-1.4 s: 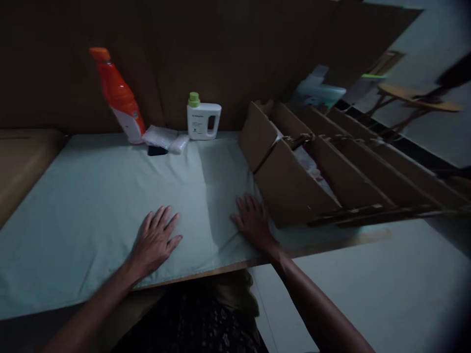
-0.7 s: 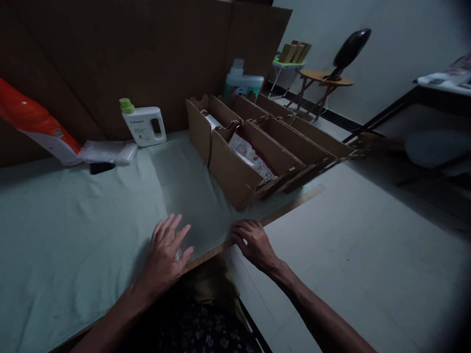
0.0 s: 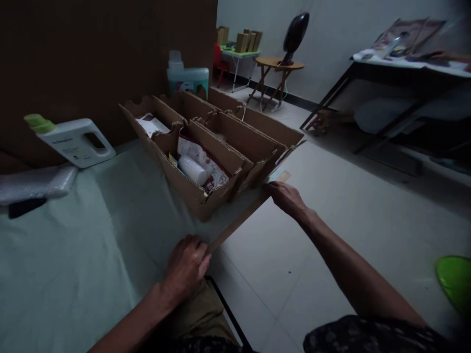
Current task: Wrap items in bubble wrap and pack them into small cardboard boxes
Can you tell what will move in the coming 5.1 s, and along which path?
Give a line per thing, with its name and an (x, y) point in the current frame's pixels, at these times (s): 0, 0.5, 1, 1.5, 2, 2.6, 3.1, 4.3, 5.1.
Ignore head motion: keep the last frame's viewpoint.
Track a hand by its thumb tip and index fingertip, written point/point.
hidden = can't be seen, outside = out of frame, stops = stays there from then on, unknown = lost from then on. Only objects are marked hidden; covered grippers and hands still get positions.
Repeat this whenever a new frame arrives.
wide bubble wrap roll: (193, 170) (193, 170) (193, 170) (186, 157) (151, 172) outside (1, 171) outside outside
stack of bubble wrap sheets: (37, 184) (37, 184) (37, 184) (37, 184) (37, 184) (37, 184) (37, 184) (41, 184) (50, 185)
left hand: (204, 252)/(204, 254) (203, 250)/(206, 251) (204, 263)/(210, 260) (206, 285)/(202, 253) (136, 283)/(148, 230) outside/(28, 180) (102, 201)/(105, 199) (14, 189)/(0, 187) (80, 198)/(61, 190)
right hand: (275, 192)/(264, 191) (272, 187)/(269, 190) (284, 178)/(278, 177) (189, 166)/(197, 161) (158, 183)/(154, 156) (161, 118)/(162, 120) (166, 133)/(165, 138) (106, 171)/(116, 176) unknown

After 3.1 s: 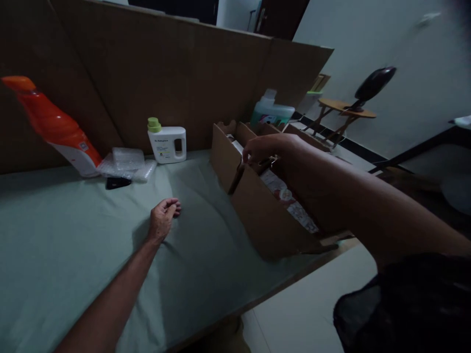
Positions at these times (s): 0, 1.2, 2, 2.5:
wide bubble wrap roll: (128, 158) (117, 164) (120, 153) (120, 153)
left hand: (179, 203)/(178, 200) (132, 175)/(127, 171) (154, 191)/(143, 179) (154, 193)/(148, 182)
right hand: (251, 160)/(246, 164) (255, 203)/(245, 204) unknown

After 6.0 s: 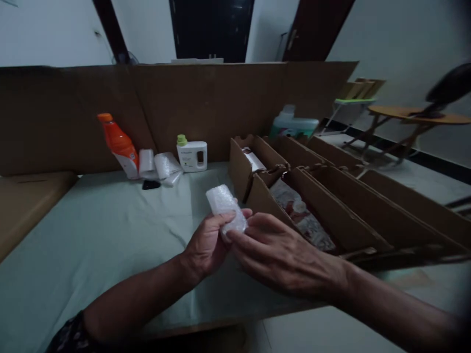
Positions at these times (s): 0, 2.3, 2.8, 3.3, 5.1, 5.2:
bubble wrap roll: (227, 211) (174, 163) stops
long curled bubble wrap strip: hidden hidden hidden hidden (145, 246) (142, 234)
flat bubble wrap sheet: hidden hidden hidden hidden (438, 118) (350, 130)
left hand: (232, 209)/(238, 206) (188, 216)/(184, 208) (187, 217)/(186, 208) (189, 214)/(187, 204) (148, 242)/(148, 239) (142, 229)/(145, 226)

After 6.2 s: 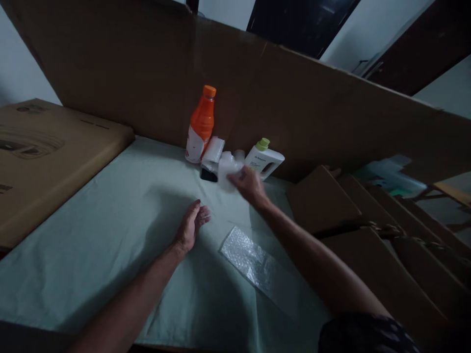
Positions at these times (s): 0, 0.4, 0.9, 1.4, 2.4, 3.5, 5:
long curled bubble wrap strip: (229, 172) (234, 152) stops
flat bubble wrap sheet: (256, 267) (256, 267) (246, 257) (225, 248) (227, 245) (215, 194) (311, 261)
left hand: (199, 203)/(201, 202) (204, 204)/(206, 205) (208, 212)/(207, 210) (203, 211)/(201, 207) (201, 219)/(201, 217) (195, 214)/(198, 206) outside
right hand: (227, 175)/(230, 174) (237, 162)/(232, 154) (259, 257)/(257, 247) (246, 248)/(247, 239) (247, 252)/(247, 247) (221, 209)/(220, 204) (406, 320)/(408, 328)

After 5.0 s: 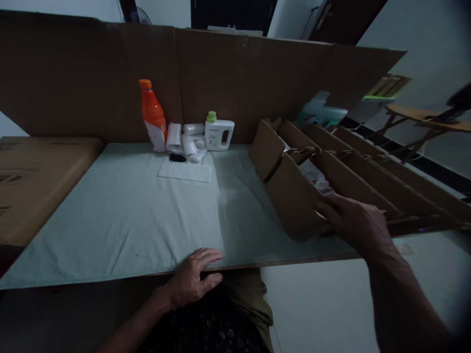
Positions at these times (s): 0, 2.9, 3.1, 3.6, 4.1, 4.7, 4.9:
small cardboard box with snack packets: (309, 196) (148, 203) (149, 204) (184, 178) (188, 183) (185, 177) (180, 181)
long curled bubble wrap strip: (194, 128) (194, 128) (194, 128) (194, 128) (194, 128) (242, 138) (263, 189)
right hand: (311, 200)/(318, 207) (195, 235)/(194, 206) (193, 231)/(193, 207) (212, 202)/(209, 191) (208, 143)/(203, 144) (241, 130)/(245, 128) (265, 174)/(272, 174)

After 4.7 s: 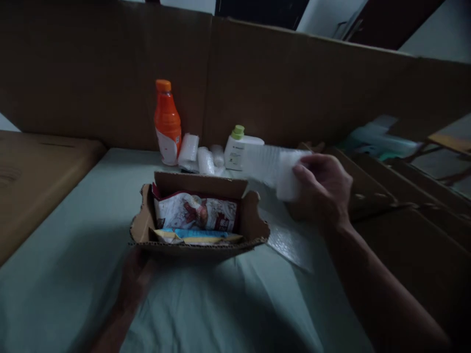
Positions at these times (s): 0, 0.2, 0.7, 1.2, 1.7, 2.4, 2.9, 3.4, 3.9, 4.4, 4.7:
small cardboard box with snack packets: (199, 216) (192, 222) (188, 222) (189, 219) (190, 218) (207, 202) stops
long curled bubble wrap strip: (283, 172) (310, 251) (243, 285) (243, 285) (243, 285) (243, 285) (243, 285) (176, 287) (170, 293) (192, 285) (199, 291)
flat bubble wrap sheet: (288, 242) (288, 242) (288, 242) (272, 218) (221, 165) hidden hidden hidden hidden hidden hidden
left hand: (156, 255)/(155, 245) (156, 255)/(154, 239) (159, 255)/(152, 237) (159, 253)/(152, 240) (159, 255)/(152, 244) (177, 228)/(171, 206) (203, 308)/(200, 275) (189, 322)/(181, 307) (163, 325)/(157, 311) (131, 304)/(122, 277) (116, 320)/(93, 290)
right hand: (291, 165)/(295, 160) (324, 238)/(330, 236) (264, 261)/(255, 245) (272, 213)/(273, 214) (243, 165)/(242, 156) (237, 229)/(235, 207) (262, 273)/(261, 268) (257, 345)/(227, 302) (217, 297)/(209, 273) (258, 279)/(252, 249) (272, 279)/(268, 257)

